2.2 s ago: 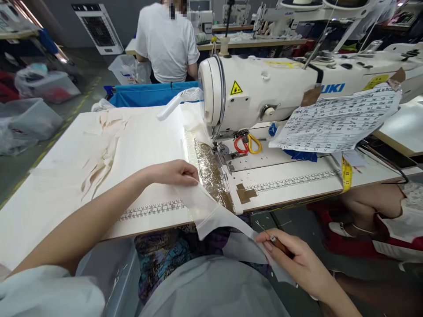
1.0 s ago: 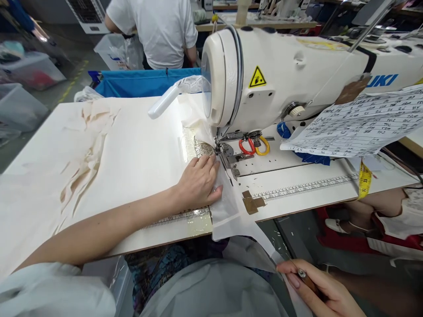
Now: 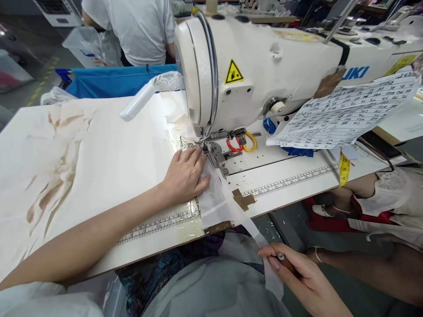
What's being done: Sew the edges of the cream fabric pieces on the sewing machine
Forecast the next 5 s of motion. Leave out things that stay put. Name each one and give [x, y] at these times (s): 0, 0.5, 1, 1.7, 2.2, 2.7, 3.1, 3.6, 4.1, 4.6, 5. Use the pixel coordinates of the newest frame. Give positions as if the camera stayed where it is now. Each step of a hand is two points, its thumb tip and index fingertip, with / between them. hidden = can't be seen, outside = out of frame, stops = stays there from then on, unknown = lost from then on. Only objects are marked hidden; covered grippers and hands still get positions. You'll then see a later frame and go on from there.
sheer cream fabric piece: [225, 204] [223, 197] [224, 193] [225, 192] [221, 201] [223, 202] [224, 199] [226, 194] [214, 201] [210, 171] [207, 167]
wooden-handled awl: [286, 262] [283, 261] [270, 245] [253, 221] [246, 232] [251, 236] [251, 234] [258, 232] [240, 233] [226, 176] [220, 172]
left hand: [208, 174]/[206, 155] [209, 179]/[210, 166] [210, 180]/[210, 168] [209, 177]/[210, 163] [205, 175]/[208, 162] [205, 171]/[208, 158] [208, 177]/[211, 165] [206, 175]/[210, 162] [201, 156]/[202, 158] stops
right hand: [270, 256]/[259, 254] [267, 256]/[257, 257] [256, 240]/[246, 239] [243, 218]/[234, 213] [235, 230]/[226, 229] [239, 231]/[232, 231] [240, 230]/[231, 230] [247, 229]/[236, 222] [226, 235]/[208, 226] [229, 178]/[223, 172] [222, 175]/[218, 168]

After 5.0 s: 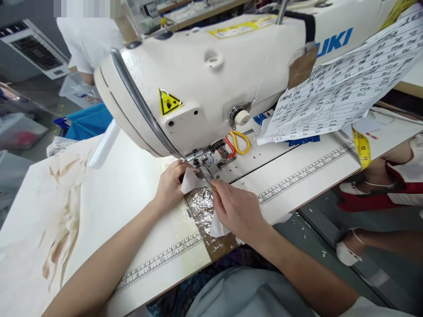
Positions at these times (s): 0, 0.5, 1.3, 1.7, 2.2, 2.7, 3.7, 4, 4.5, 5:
sheer cream fabric piece: [200, 185] [200, 185] [228, 221] [230, 228] [227, 245] [227, 232] [214, 215] [212, 213] [201, 219] [202, 216]
wooden-handled awl: [214, 188] [214, 188] [262, 273] [263, 269] [253, 254] [255, 236] [232, 208] [230, 205] [208, 217] [239, 245]
left hand: [194, 174]/[196, 173] [194, 171]/[191, 176] [190, 185]/[202, 178] [189, 192]/[204, 178] [187, 190]/[204, 176] [188, 185]/[204, 179] [190, 186]/[201, 179] [192, 185]/[200, 177] [196, 183]/[199, 176] [192, 173]/[194, 175]
right hand: [216, 191]/[211, 184] [216, 191]/[212, 185] [262, 274]/[247, 271] [257, 269]/[245, 269] [242, 258]/[233, 253] [243, 235]/[236, 231] [225, 208]/[218, 204] [222, 204]/[215, 201] [206, 221]/[191, 215] [236, 245]/[218, 237]

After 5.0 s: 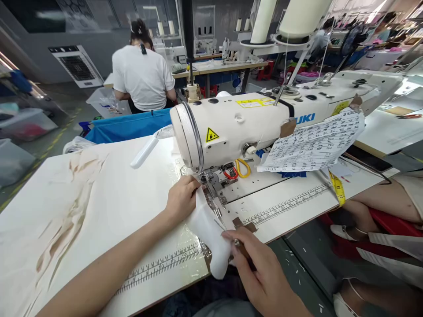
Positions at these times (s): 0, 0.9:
sheer cream fabric piece: [208, 225] [203, 210]
wooden-handled awl: [241, 247] [221, 203]
right hand: [238, 248]/[224, 239] [222, 206]/[217, 201]

